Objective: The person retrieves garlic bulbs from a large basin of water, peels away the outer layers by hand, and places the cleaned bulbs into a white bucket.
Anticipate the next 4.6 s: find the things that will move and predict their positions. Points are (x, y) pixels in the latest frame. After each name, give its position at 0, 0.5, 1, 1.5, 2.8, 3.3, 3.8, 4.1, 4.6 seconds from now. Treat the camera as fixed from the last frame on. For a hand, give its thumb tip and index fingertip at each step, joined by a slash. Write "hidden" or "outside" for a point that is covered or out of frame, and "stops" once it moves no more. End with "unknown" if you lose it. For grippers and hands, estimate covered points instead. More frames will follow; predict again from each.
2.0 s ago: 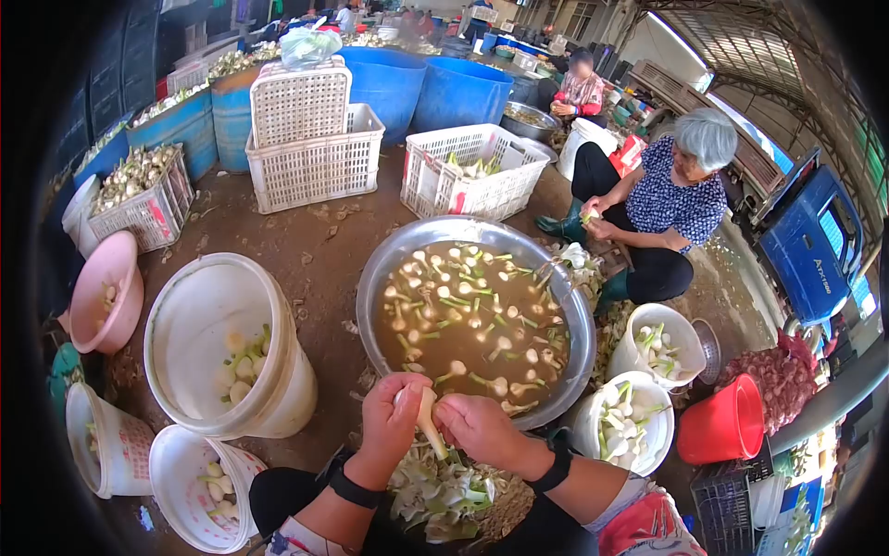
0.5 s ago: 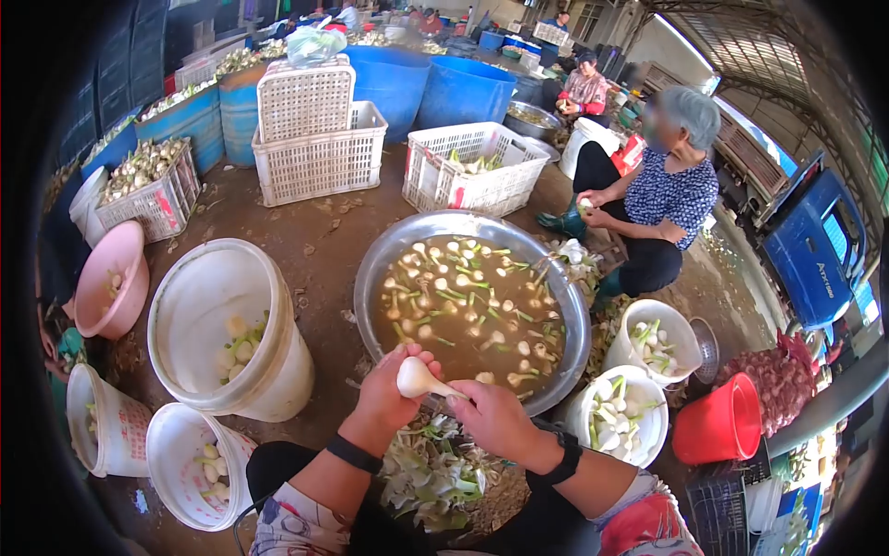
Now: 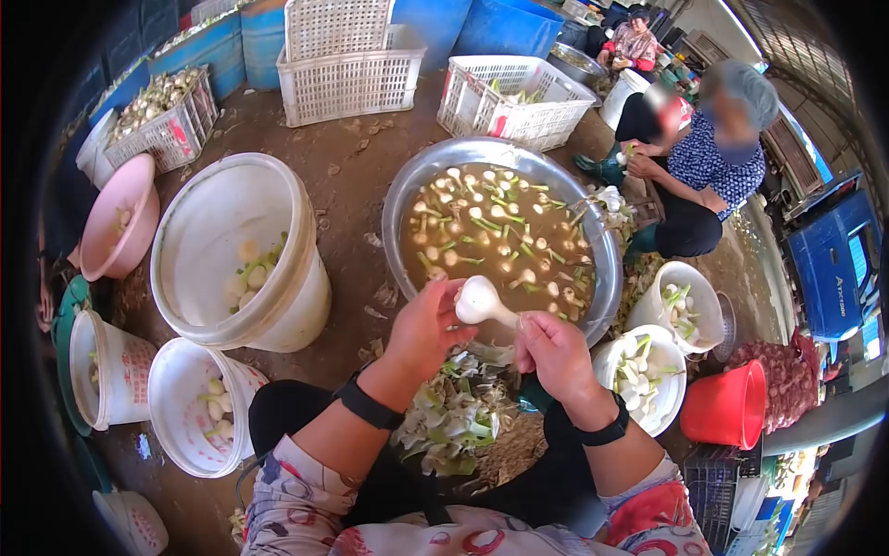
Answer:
white garlic bulb with pale stalk: (478, 300) (489, 301) (634, 275) hidden hidden hidden hidden hidden hidden
left hand: (439, 277)/(465, 282) (427, 266)/(445, 277) (451, 306)/(455, 306) (466, 322)/(470, 321) unknown
right hand: (522, 321)/(509, 332) (523, 323)/(494, 345) (629, 305)/(612, 303) (609, 282)/(593, 288) (546, 344)/(536, 340) (534, 350)/(527, 346) (531, 358)/(526, 354) (565, 322)/(562, 325) (814, 502)/(845, 445)

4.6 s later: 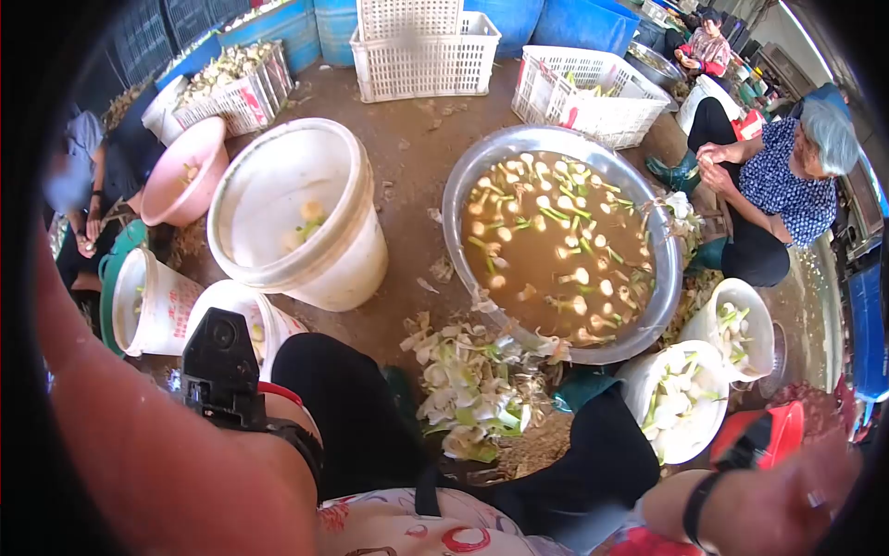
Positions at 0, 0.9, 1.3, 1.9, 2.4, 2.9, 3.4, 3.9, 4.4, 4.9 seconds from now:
garlic bulb with green stalk: hidden hidden hidden hidden (545, 281) (508, 270) (498, 301) (484, 283) (505, 290) (504, 292)

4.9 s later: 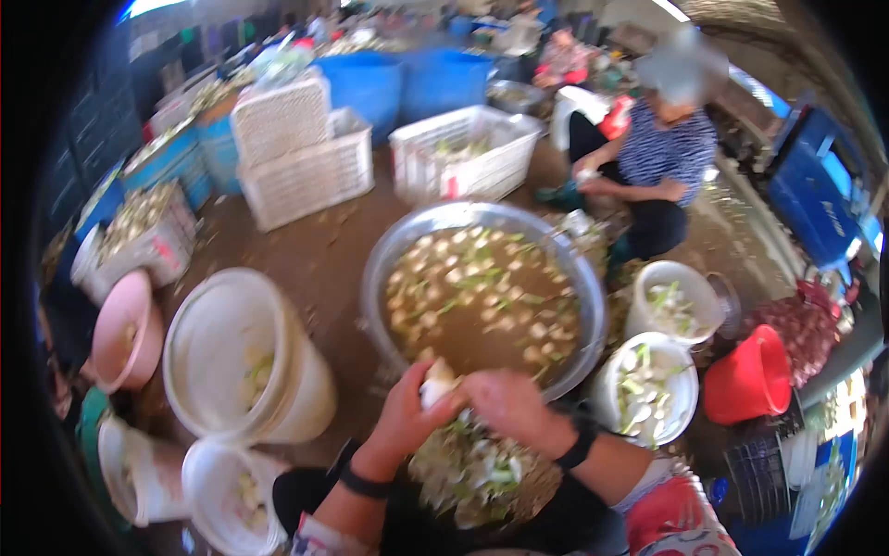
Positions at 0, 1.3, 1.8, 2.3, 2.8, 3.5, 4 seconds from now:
garlic bulb with green stalk: (439, 385) (431, 390) (437, 399) (380, 381) hidden hidden hidden
left hand: (452, 403)/(433, 365) (447, 401)/(436, 374) (430, 399)/(433, 376) (397, 389)/(371, 359) (224, 483)/(199, 467) (448, 394)/(442, 382) (450, 396)/(444, 384)
right hand: (472, 396)/(469, 396) (490, 386)/(497, 386) (439, 420)/(431, 405) (433, 435)/(433, 425) outside outside (493, 283)/(499, 287)

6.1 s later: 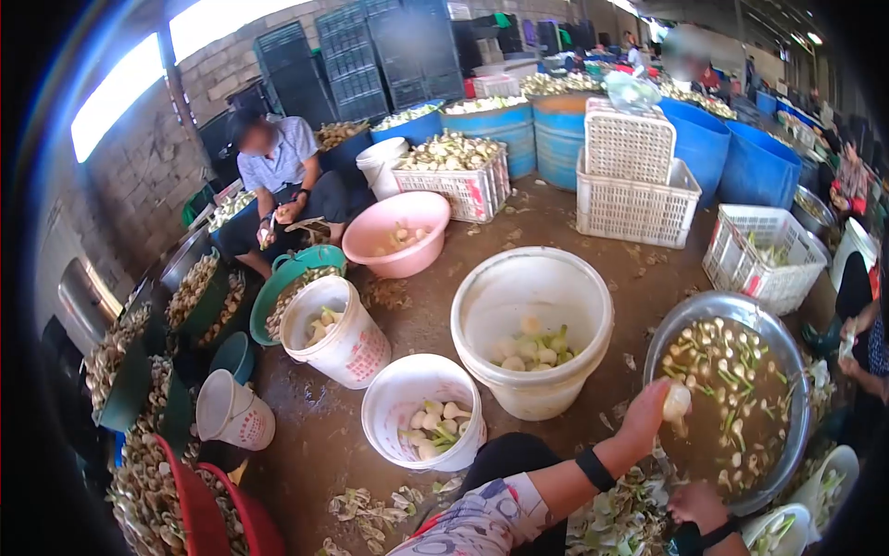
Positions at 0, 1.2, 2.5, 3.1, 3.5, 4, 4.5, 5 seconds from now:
garlic bulb with green stalk: (675, 403) (711, 444) (430, 376) hidden hidden hidden hidden hidden
large garlic bulb with green stalk: hidden hidden hidden hidden (694, 415) (704, 456) (698, 453) (703, 437)
left hand: (665, 386)/(680, 395) (715, 462)/(718, 441) (438, 360)/(431, 345) (694, 461)/(692, 458) (707, 419)/(702, 412) (708, 443)/(711, 436) (696, 436)/(705, 439) (696, 413)/(719, 438)
right hand: (672, 491)/(676, 497) (735, 452)/(735, 463) (737, 468)/(734, 481) (698, 440)/(701, 434) (701, 409)/(694, 413) (724, 456)/(705, 475) (711, 481)/(710, 487) (713, 461)/(709, 464)

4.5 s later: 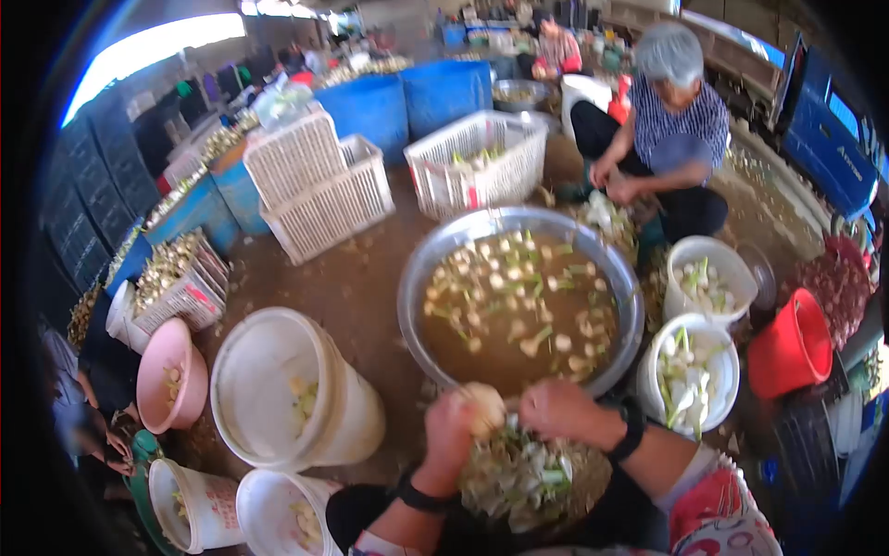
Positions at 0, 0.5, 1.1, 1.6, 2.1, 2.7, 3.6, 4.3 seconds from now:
large garlic bulb with green stalk: (481, 409) (467, 396) (488, 405) (476, 391) (488, 405) (465, 380) (476, 395) (506, 412)
left hand: (461, 399)/(478, 391) (442, 380)/(487, 384) (504, 419)/(489, 388) (469, 403)/(473, 370) (465, 392)/(490, 376) (448, 384)/(464, 372) (481, 397)/(462, 376) (513, 422)/(507, 393)
right hand: (527, 413)/(535, 416) (498, 410)/(502, 408) (514, 398)/(520, 400) (503, 394)/(493, 410) (531, 382)/(542, 386) (504, 390)/(510, 407) (501, 415)/(514, 410) (530, 401)/(533, 403)

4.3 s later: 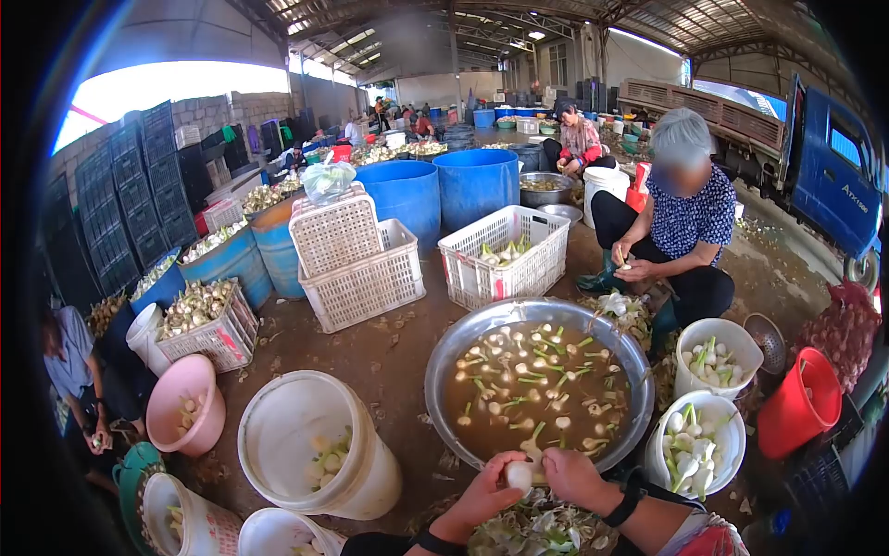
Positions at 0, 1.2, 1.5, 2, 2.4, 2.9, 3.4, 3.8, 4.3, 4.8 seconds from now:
large garlic bulb with green stalk: (520, 475) (503, 469) (509, 472) (494, 459) (501, 457) (520, 469) (486, 483) (445, 464) hidden hidden
tan garlic bulb with green stalk: (529, 445) (529, 445) (529, 445) (529, 445) (529, 445) (529, 445) (529, 445) (529, 445) (529, 445) (500, 428)
left hand: (525, 482)/(522, 459) (507, 463)/(509, 457) (519, 473)/(504, 459) (485, 462)/(489, 440) (500, 463)/(491, 444) (489, 457)/(526, 461) (460, 452)/(510, 467) (414, 452)/(449, 450) (420, 450)/(431, 444) (477, 442)/(483, 442)
right hand: (541, 467)/(544, 470) (523, 474)/(533, 472) (530, 470)/(536, 467) (531, 455)/(532, 453) (528, 458)/(531, 456) (538, 453)/(530, 461) (532, 471)/(537, 469) (535, 465)/(531, 462) (540, 461)/(546, 461) (514, 443)/(518, 443)

